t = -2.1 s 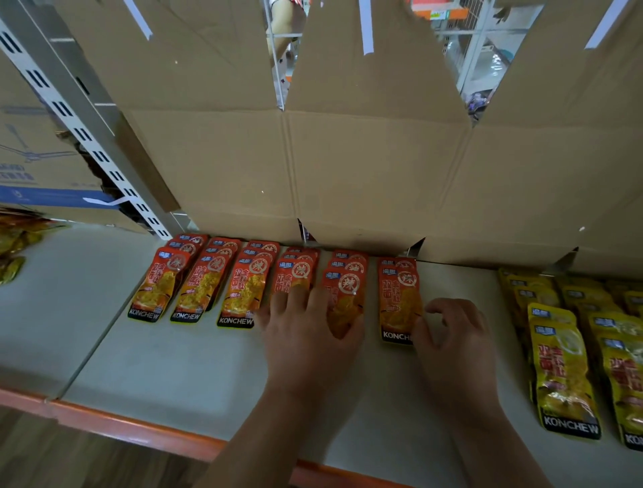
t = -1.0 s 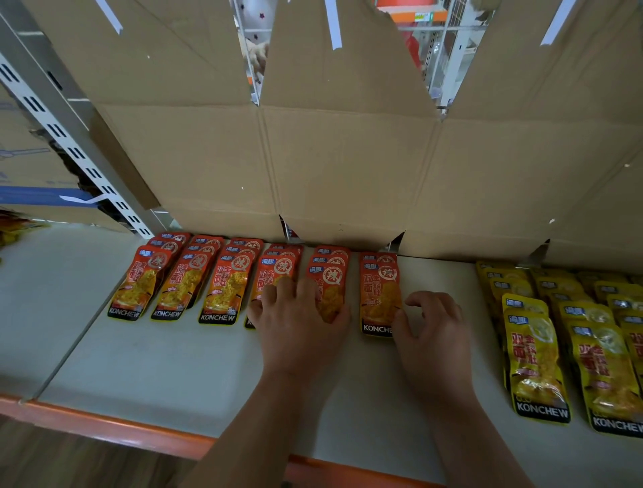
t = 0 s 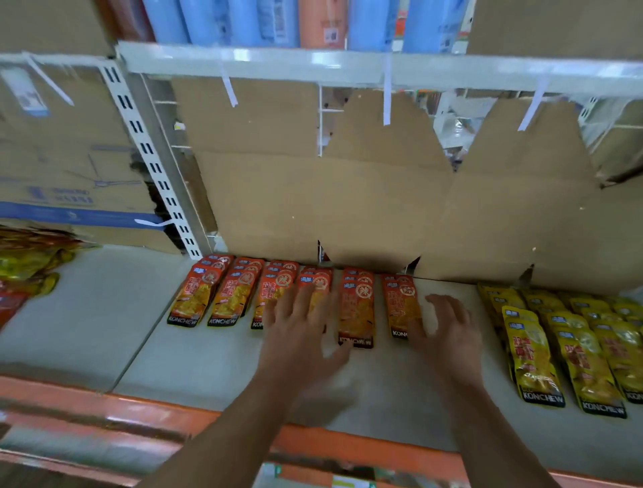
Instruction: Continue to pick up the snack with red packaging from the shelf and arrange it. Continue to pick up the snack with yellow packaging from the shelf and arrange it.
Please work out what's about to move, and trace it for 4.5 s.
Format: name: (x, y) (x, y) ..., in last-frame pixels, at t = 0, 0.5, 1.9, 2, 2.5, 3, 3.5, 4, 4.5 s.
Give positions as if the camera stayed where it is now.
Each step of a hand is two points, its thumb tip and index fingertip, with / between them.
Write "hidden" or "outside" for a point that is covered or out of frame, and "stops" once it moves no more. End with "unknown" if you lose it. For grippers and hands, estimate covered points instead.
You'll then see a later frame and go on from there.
red snack packet: hidden hidden outside outside outside outside outside (7, 297) (13, 297)
left hand: (348, 342)/(326, 294) (65, 346)/(68, 279) outside outside outside outside outside outside outside
right hand: (412, 318)/(423, 302) (145, 315)/(201, 261) outside outside outside outside outside outside/(23, 279) outside/(25, 291)

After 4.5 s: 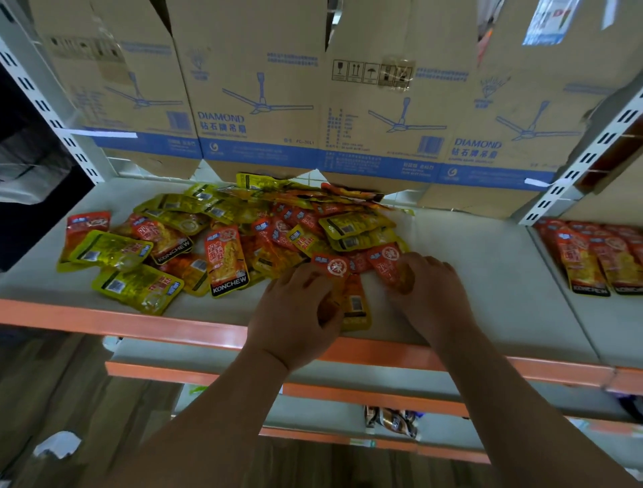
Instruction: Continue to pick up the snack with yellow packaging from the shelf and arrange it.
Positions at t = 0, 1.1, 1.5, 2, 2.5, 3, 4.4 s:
red snack packet: (392, 268) outside outside outside outside outside outside
red snack packet: (330, 282) outside outside outside outside outside outside
left hand: (335, 312)/(329, 293) outside outside outside outside outside outside
right hand: (385, 288)/(401, 260) outside outside outside outside outside outside

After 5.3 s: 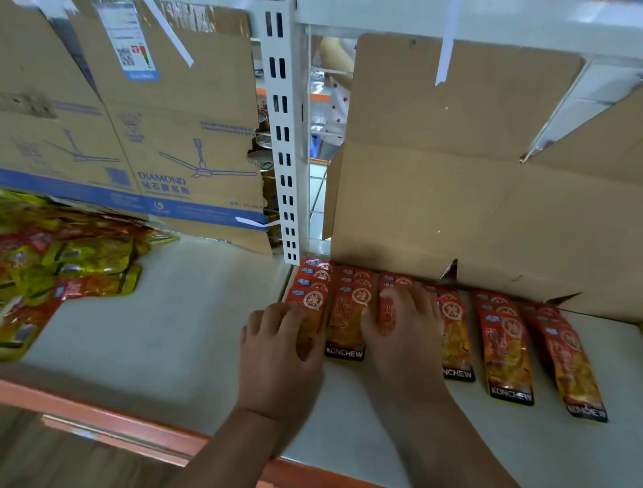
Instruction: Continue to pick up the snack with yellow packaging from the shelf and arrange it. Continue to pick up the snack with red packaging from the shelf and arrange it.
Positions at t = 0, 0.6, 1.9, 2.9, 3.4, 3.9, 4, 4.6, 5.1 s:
left hand: (317, 337)/(305, 318) (321, 338)/(303, 318) (328, 345)/(319, 325) (162, 388)/(132, 331) outside outside outside outside outside
right hand: (367, 311)/(379, 300) (403, 321)/(417, 306) (413, 347)/(424, 333) (277, 347)/(277, 330) outside outside outside outside outside

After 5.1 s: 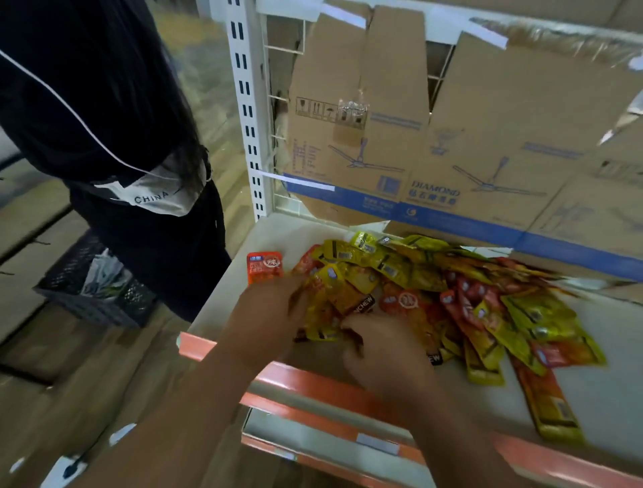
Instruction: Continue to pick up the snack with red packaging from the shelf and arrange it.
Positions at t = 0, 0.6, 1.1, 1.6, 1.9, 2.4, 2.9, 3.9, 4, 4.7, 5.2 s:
yellow snack packet: (323, 322) (364, 338) (365, 319) (513, 328) outside outside outside outside outside outside outside
yellow snack packet: (318, 290) (338, 313) (333, 312) (455, 316) outside outside outside outside outside outside outside
left hand: (303, 292)/(311, 279) (338, 335)/(329, 308) (335, 331)/(327, 307) (459, 342)/(444, 305) outside outside outside outside outside outside outside
right hand: (346, 348)/(338, 334) (351, 342)/(358, 321) (357, 342)/(369, 330) (493, 354)/(517, 345) outside outside outside outside outside outside outside

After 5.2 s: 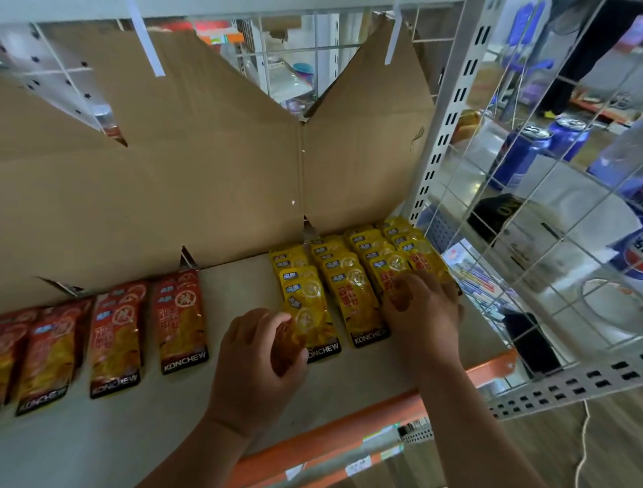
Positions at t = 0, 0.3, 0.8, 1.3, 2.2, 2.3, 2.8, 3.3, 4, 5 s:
yellow snack packet: (293, 328) (292, 328) (286, 330) (300, 330) (431, 289) (433, 279) (442, 268) (439, 268) (439, 269) (413, 338)
left hand: (302, 351)/(288, 318) (301, 350)/(286, 319) (302, 348)/(284, 316) (285, 365)/(296, 324) (293, 360)/(300, 332) (294, 356)/(297, 327) (291, 343)/(286, 316) (291, 344)/(285, 317) (294, 343)/(285, 317) (97, 434)/(88, 377)
right hand: (390, 298)/(398, 283) (388, 299)/(399, 283) (339, 324)/(340, 330) (318, 345)/(339, 323) (420, 309)/(454, 285) (426, 299)/(452, 276) (431, 286)/(443, 270) (429, 289)/(442, 271) (428, 287)/(443, 269) (227, 362)/(244, 317)

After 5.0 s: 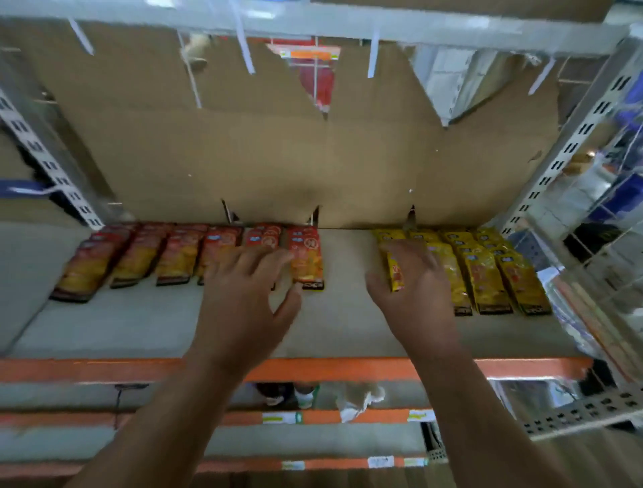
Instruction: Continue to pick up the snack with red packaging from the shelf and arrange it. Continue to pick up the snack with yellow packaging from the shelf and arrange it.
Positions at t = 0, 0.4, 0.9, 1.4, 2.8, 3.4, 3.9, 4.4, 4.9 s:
red snack packet: hidden outside outside outside outside outside outside (34, 266) (120, 259)
red snack packet: hidden hidden outside outside outside outside outside (127, 272) (176, 257)
left hand: (293, 287)/(284, 257) outside outside outside outside outside outside (37, 282)/(31, 257) (128, 265)/(123, 254)
right hand: (373, 273)/(381, 252) (81, 275)/(98, 238) outside outside outside outside outside (108, 282)/(144, 268) (158, 269)/(192, 250)

